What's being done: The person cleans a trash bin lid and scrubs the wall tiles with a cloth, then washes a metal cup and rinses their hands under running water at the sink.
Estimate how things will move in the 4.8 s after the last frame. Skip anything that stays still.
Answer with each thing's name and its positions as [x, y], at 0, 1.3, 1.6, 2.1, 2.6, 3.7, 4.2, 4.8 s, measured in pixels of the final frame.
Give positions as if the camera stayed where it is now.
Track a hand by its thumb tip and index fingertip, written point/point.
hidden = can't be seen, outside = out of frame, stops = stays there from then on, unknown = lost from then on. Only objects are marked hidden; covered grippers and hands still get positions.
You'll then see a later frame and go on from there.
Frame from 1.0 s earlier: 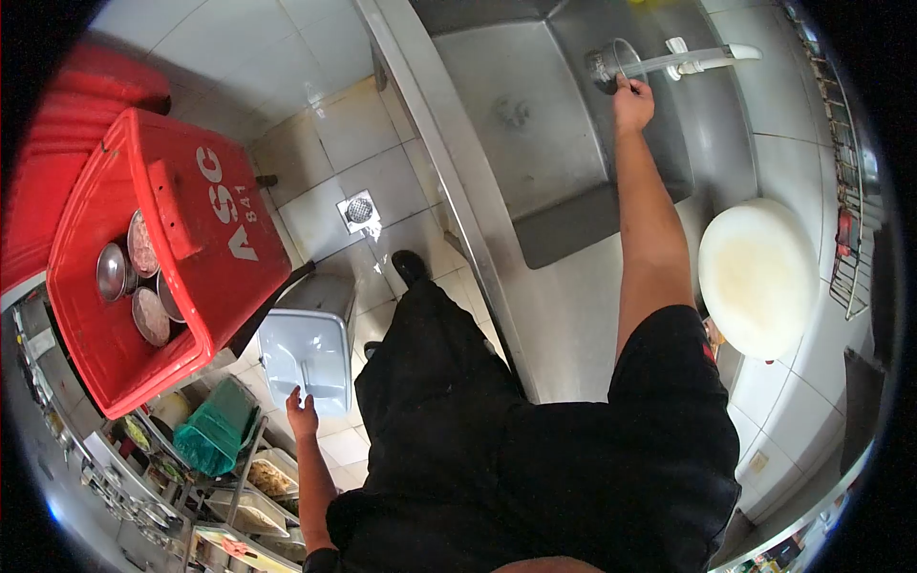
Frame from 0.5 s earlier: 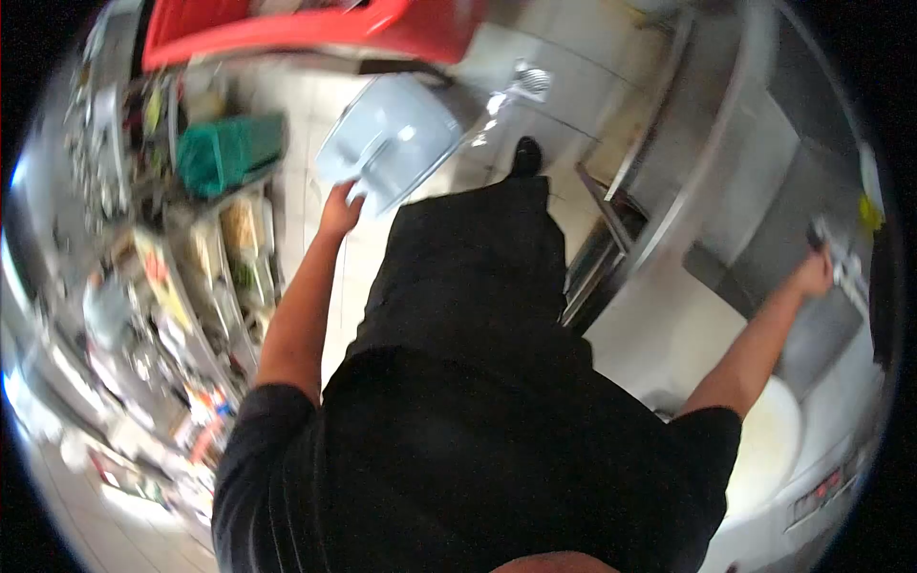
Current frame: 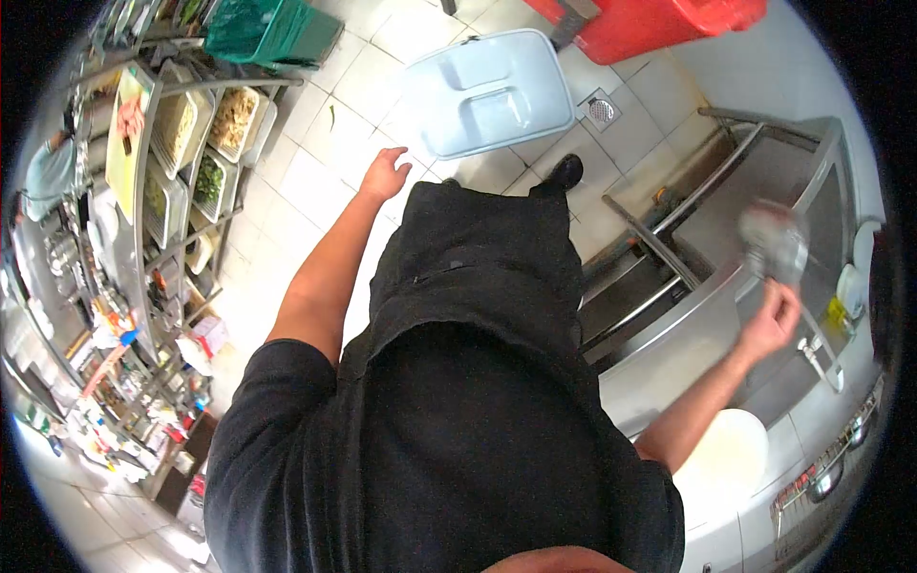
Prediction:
metal cup: [774, 241] [429, 167] [506, 106] [861, 367] hidden hidden hidden hidden
gray trash bin with blue-gray lid: [487, 93] [487, 93] [487, 93] [487, 93] [487, 93] [508, 108] [608, 159] [643, 142]
left hand: [398, 172]/[394, 155] [350, 236]/[346, 222] [357, 233]/[354, 218] [406, 179]/[405, 165] [495, 117]/[502, 101] [393, 213]/[390, 200] [436, 179]/[435, 166] [449, 195]/[448, 183]
right hand: [769, 282]/[773, 284] [444, 153]/[458, 156] [536, 97]/[524, 117] [836, 408]/[846, 364] [829, 463]/[841, 442] [579, 132]/[578, 135] [573, 188]/[578, 200] [666, 173]/[679, 187]

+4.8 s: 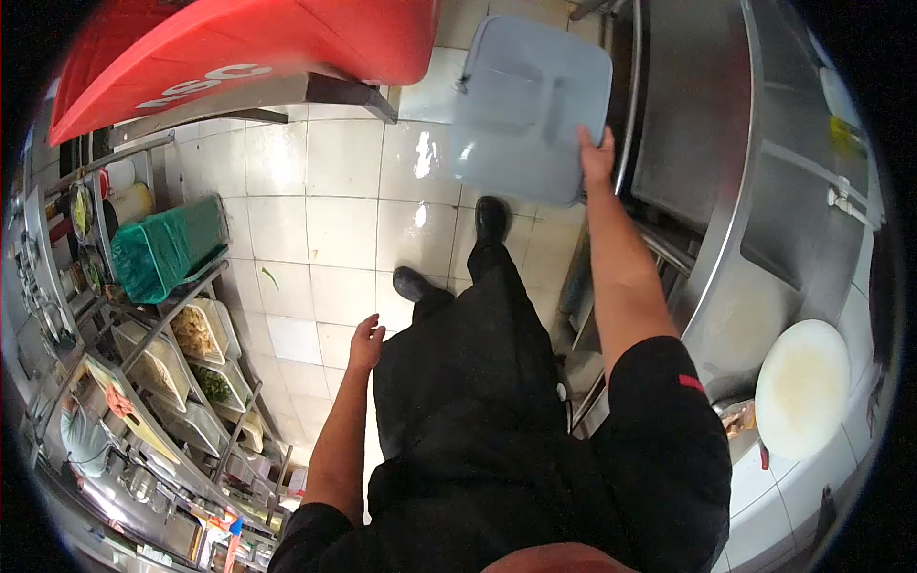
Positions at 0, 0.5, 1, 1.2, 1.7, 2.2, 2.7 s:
gray trash bin with blue-gray lid: [533, 112] [541, 93] outside stops
left hand: [382, 327]/[376, 314] [381, 317]/[374, 303] [377, 323]/[368, 309] [369, 318]/[358, 300] [318, 276]/[312, 258] [290, 203]/[284, 183] [353, 161]/[342, 145]
right hand: [578, 132]/[604, 132] [550, 144]/[563, 153] [548, 52]/[565, 52] [628, 104]/[624, 87] [852, 231]/[847, 217] [845, 181]/[841, 174] [841, 173]/[840, 166]

